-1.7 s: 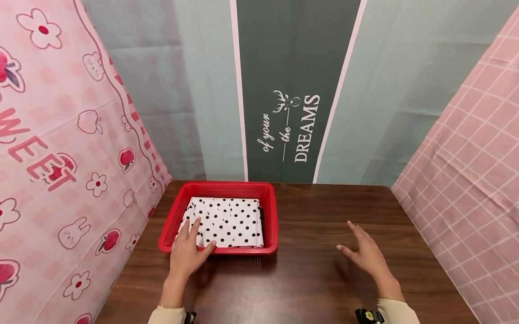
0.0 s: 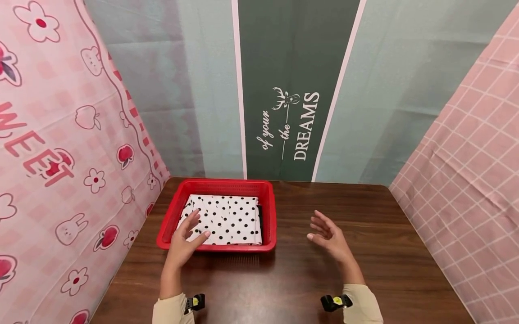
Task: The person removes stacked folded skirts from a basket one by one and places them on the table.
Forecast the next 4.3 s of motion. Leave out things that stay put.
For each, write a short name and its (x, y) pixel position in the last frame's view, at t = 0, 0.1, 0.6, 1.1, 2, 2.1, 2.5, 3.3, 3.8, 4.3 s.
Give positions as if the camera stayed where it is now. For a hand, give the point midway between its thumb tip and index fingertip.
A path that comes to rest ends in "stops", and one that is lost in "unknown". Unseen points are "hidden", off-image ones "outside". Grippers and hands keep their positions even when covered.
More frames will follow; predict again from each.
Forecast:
left hand: (206, 224) (205, 223) (197, 217) (197, 208) (197, 208) (198, 209) (201, 213) (204, 215) stops
right hand: (319, 226) (314, 223) (289, 214) (273, 202) (254, 206) (252, 207) (250, 216) (248, 217) (245, 214) (247, 212)

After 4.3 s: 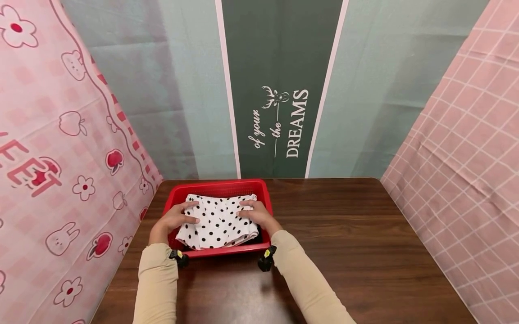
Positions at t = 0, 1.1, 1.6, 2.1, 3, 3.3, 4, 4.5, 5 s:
white polka-dot folded skirt: (217, 221) (212, 215) (221, 217) (229, 220) (250, 220) (259, 217) (279, 214) (296, 210) (309, 209)
left hand: (201, 213) (191, 205) (198, 210) (201, 213) (222, 211) (231, 208) (252, 205) (271, 203) (290, 202)
right hand: (242, 211) (241, 204) (252, 204) (260, 205) (281, 205) (291, 204) (313, 203) (330, 199) (341, 199)

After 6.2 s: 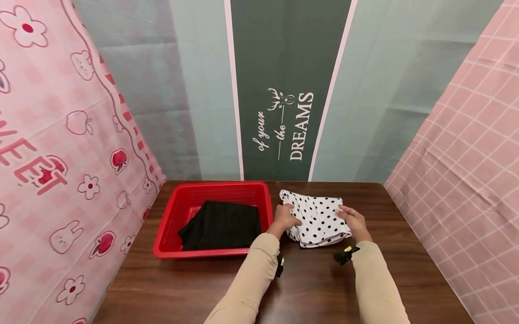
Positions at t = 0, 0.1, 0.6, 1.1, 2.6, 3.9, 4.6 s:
left hand: (304, 216) (303, 216) (303, 219) (304, 218) (307, 215) (267, 215) (244, 211)
right hand: (345, 209) (345, 209) (348, 215) (352, 215) (348, 212) (317, 215) (295, 209)

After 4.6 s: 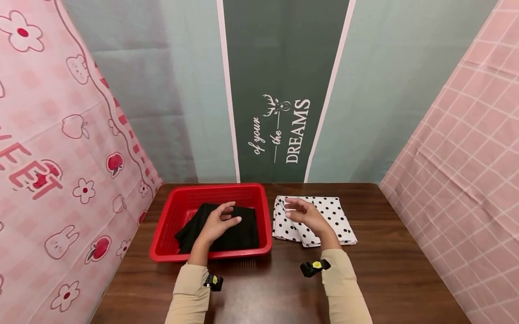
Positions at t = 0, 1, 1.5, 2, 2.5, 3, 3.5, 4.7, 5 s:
left hand: (241, 212) (203, 205) (197, 211) (198, 217) (200, 217) (201, 218) stops
right hand: (291, 209) (256, 199) (246, 207) (246, 217) (246, 221) (245, 220) (241, 220) (239, 214) (241, 210)

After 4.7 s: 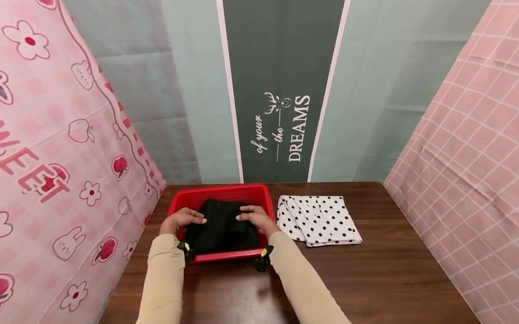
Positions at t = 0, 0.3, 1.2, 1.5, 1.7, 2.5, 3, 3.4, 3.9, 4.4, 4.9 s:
black folded skirt: (222, 227) (221, 225) (225, 218) (229, 218) (231, 218) (237, 222) (261, 237) (274, 239) (300, 246) (318, 253) (323, 262)
left hand: (208, 222) (207, 220) (204, 212) (206, 212) (208, 211) (209, 213) (232, 223) (246, 228) (270, 235) (293, 246) (301, 255)
right hand: (242, 215) (244, 210) (250, 200) (255, 200) (258, 201) (266, 205) (290, 221) (303, 225) (329, 234) (347, 239) (350, 248)

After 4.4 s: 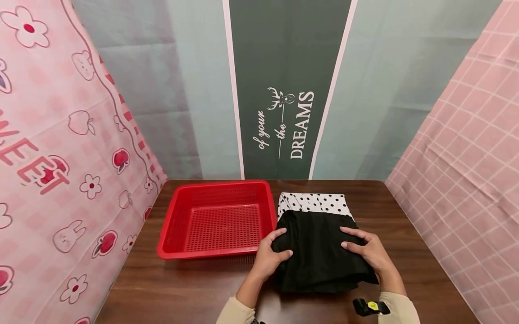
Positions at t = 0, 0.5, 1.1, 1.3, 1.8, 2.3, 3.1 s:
black folded skirt: (319, 251) (324, 260) (326, 267) (326, 264) (325, 260) (327, 265) (334, 266)
left hand: (295, 244) (303, 252) (300, 257) (297, 258) (296, 253) (298, 258) (303, 261)
right hand: (349, 238) (351, 246) (355, 249) (353, 247) (351, 244) (355, 251) (372, 249)

